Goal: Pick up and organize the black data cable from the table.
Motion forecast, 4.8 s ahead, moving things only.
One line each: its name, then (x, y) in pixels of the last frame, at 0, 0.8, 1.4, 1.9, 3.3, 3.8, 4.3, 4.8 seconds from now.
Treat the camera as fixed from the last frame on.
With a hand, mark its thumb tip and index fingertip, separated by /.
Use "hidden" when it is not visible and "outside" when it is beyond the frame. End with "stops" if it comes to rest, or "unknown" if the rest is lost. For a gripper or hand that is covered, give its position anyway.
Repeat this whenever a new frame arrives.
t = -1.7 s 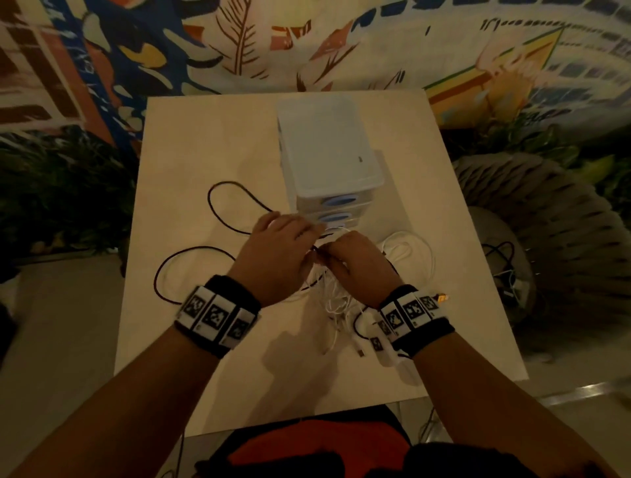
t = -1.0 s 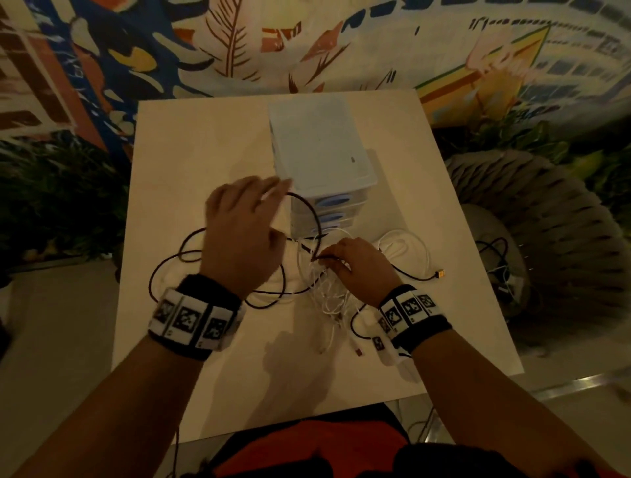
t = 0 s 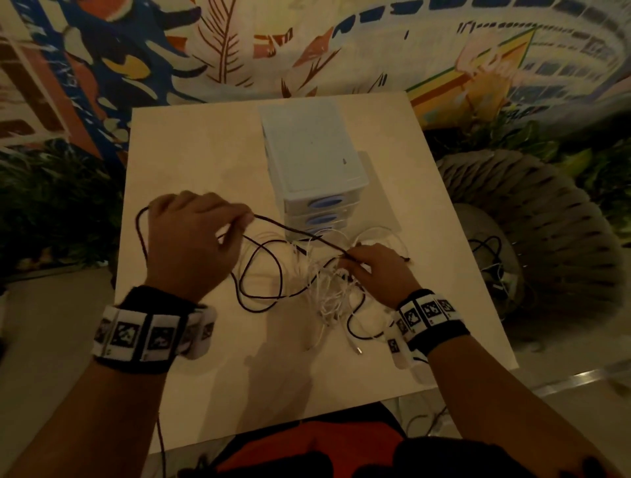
long black cable with gold plugs: (271, 221) (314, 239) (277, 229) (310, 236) (303, 202) (295, 222) (340, 229) (311, 215)
left hand: (245, 215)/(246, 213) (291, 234)/(304, 231) (261, 219)/(270, 219) (256, 254)/(258, 249) (231, 287)/(231, 292) (273, 264)/(271, 263) (223, 247)/(222, 244) (222, 201)/(235, 234)
right hand: (341, 258)/(338, 263) (320, 261)/(324, 265) (348, 255)/(346, 254) (430, 221)/(420, 223) (427, 191)/(431, 230) (280, 242)/(257, 243) (349, 199)/(374, 238) (295, 263)/(330, 290)

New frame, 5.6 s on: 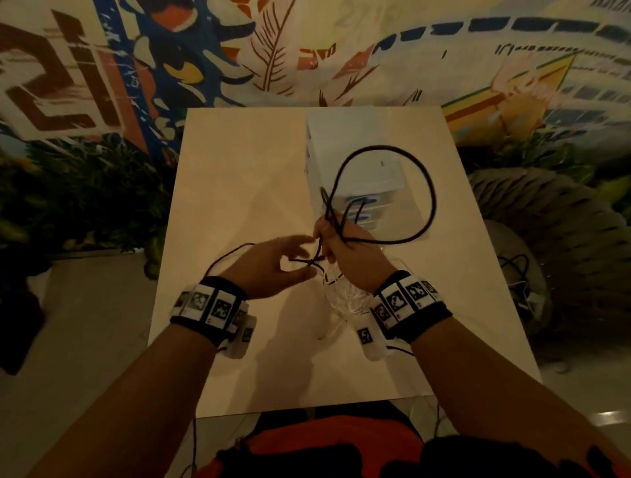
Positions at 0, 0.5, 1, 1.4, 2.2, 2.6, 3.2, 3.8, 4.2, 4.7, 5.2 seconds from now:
long black cable with gold plugs: (340, 217) (371, 214) (404, 192) (405, 217) (392, 197) (401, 215) (419, 235) (404, 319) (319, 356) (349, 358) (365, 384)
left hand: (317, 269)/(316, 239) (313, 253)/(310, 263) (309, 276)/(308, 279) (296, 238)/(300, 239) (286, 266)/(281, 271) (285, 224)/(287, 220) (241, 197)/(247, 194) (258, 419)/(257, 401) (309, 327)/(323, 305) (321, 341)/(327, 350) (371, 328)/(374, 311)
right hand: (322, 219)/(317, 237) (351, 208)/(342, 225) (393, 188)/(376, 206) (371, 212)/(381, 222) (402, 181)/(363, 196) (382, 222)/(372, 226) (413, 235)/(400, 245) (385, 329)/(390, 334) (316, 375)/(335, 369) (386, 306)/(367, 308) (361, 336)/(345, 329)

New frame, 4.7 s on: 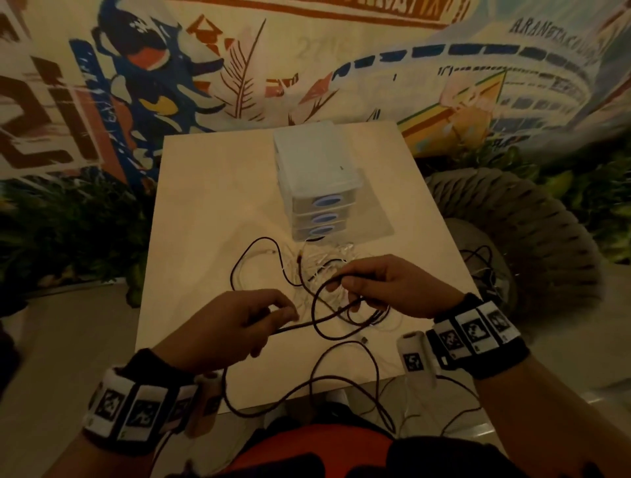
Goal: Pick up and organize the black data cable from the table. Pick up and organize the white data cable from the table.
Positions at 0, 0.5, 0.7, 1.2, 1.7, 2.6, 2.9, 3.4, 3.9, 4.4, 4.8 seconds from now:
long black cable with gold plugs: (317, 323) (333, 345) (328, 347) (352, 309) (352, 301) (312, 320) (300, 300) (326, 321) (294, 339) (257, 346) (241, 346)
left hand: (291, 308)/(298, 318) (336, 298)/(341, 288) (340, 329)/(338, 318) (291, 247)/(304, 246) (327, 255)/(335, 245) (313, 240)/(325, 266) (229, 188)/(255, 211) (235, 193)/(239, 228) (249, 236)/(250, 265) (215, 259)/(218, 284) (207, 269)/(210, 293)
right hand: (347, 277)/(331, 281) (323, 298)/(311, 295) (322, 317)/(310, 311) (356, 294)/(389, 315) (376, 258)/(365, 284) (313, 272)/(324, 266) (332, 316)/(336, 341) (401, 369)/(402, 386) (383, 333)/(379, 339) (259, 289)/(262, 293) (231, 294)/(242, 288)

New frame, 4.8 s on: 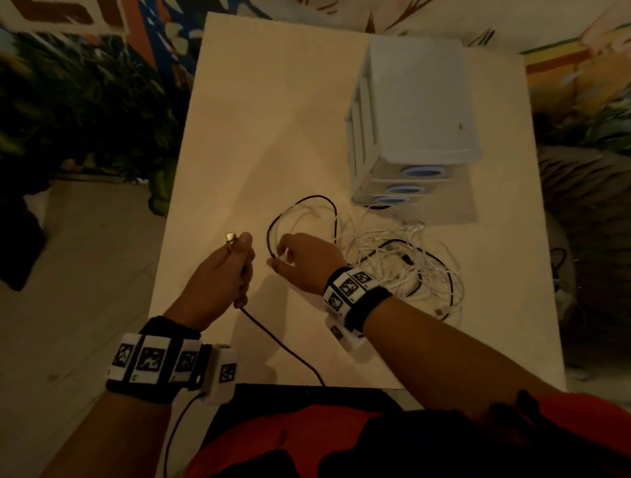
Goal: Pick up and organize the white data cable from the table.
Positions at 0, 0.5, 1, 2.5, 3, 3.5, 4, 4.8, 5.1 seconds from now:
long black cable with gold plugs: (279, 342) (305, 342) (314, 350) (334, 365) (414, 294) (395, 273) (411, 267) (363, 314) (384, 331)
short black cable: (336, 232) (336, 232) (386, 252) (401, 254) (399, 257) (433, 260) (473, 255) (440, 275) (474, 265)
tangle of white cables: (389, 258) (389, 258) (389, 258) (398, 267) (403, 261) (448, 278) (473, 307) (462, 296) (506, 315)
left hand: (249, 233)/(248, 266) (299, 235)/(291, 265) (321, 253)/(313, 282) (375, 286)/(362, 313) (436, 295)/(447, 274) (414, 267)/(399, 286) (438, 275)/(425, 270) (407, 244)/(404, 261) (445, 270)/(435, 246)
right hand: (270, 259)/(282, 252) (426, 267)/(424, 272) (413, 263)/(413, 255) (419, 277)/(422, 296) (423, 271)/(427, 265) (453, 256)/(460, 246) (449, 266)/(452, 253) (448, 295)/(444, 299) (459, 271)/(470, 298)

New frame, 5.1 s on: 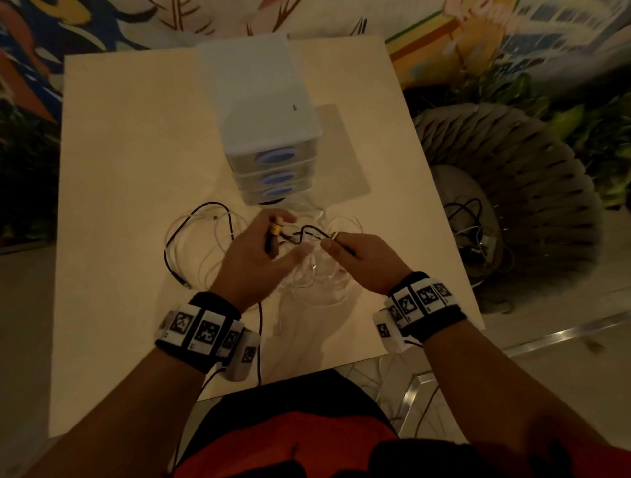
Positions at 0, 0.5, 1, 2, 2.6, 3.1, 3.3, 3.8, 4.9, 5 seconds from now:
long black cable with gold plugs: (260, 315) (250, 315) (250, 318) (234, 322) (244, 305) (264, 285) (258, 286) stops
short black cable: (306, 230) (315, 238) (308, 236) (298, 228) (300, 226) (322, 205) (314, 199) (303, 200) (278, 188) (279, 187)
tangle of white cables: (315, 266) (311, 257) (302, 256) (302, 256) (289, 249) (304, 252) (310, 253) (304, 257) (293, 256) (293, 256)
left hand: (306, 243)/(293, 223) (281, 239)/(285, 233) (268, 249)/(281, 251) (244, 240)/(259, 241) (261, 211)/(269, 208) (307, 208)/(306, 209) (288, 200)/(289, 202) (282, 198)/(286, 197) (287, 196)/(290, 206) (283, 191)/(287, 201)
right hand: (325, 241)/(346, 263) (349, 255)/(342, 249) (374, 265)/(381, 275) (369, 228)/(357, 229) (346, 202)/(337, 209) (346, 203)/(337, 201) (362, 210)/(358, 217) (323, 216)/(314, 218) (300, 226)/(293, 226) (304, 230)/(298, 226)

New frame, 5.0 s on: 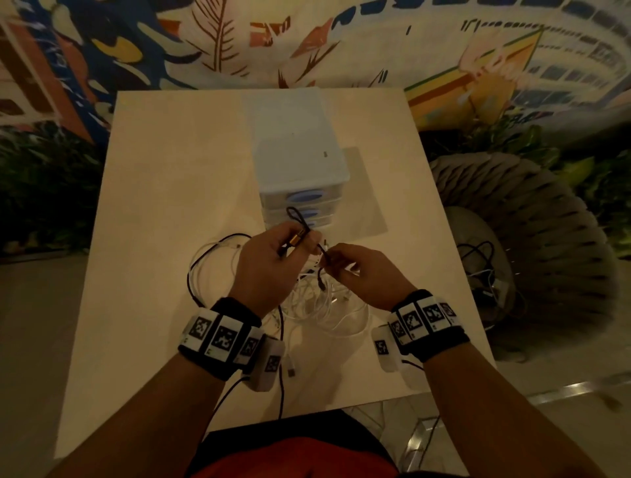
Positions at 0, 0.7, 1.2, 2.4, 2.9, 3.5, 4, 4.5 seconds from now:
long black cable with gold plugs: (282, 325) (282, 329) (276, 345) (248, 357) (243, 349) (239, 357) (228, 351) (228, 356)
short black cable: (306, 225) (314, 230) (321, 247) (312, 267) (284, 251) (260, 254) (263, 264) (264, 267)
left hand: (313, 232)/(317, 241) (319, 241)/(323, 244) (297, 263)/(309, 264) (260, 264)/(257, 258) (251, 247)/(249, 241) (256, 268)/(252, 244) (238, 253)/(246, 258) (253, 260)/(232, 272)
right hand: (327, 267)/(321, 263) (334, 248)/(338, 225) (339, 228)/(330, 238) (357, 260)/(355, 253) (359, 223)/(353, 210) (266, 259)/(266, 260) (281, 272)/(277, 270) (257, 237)/(254, 250)

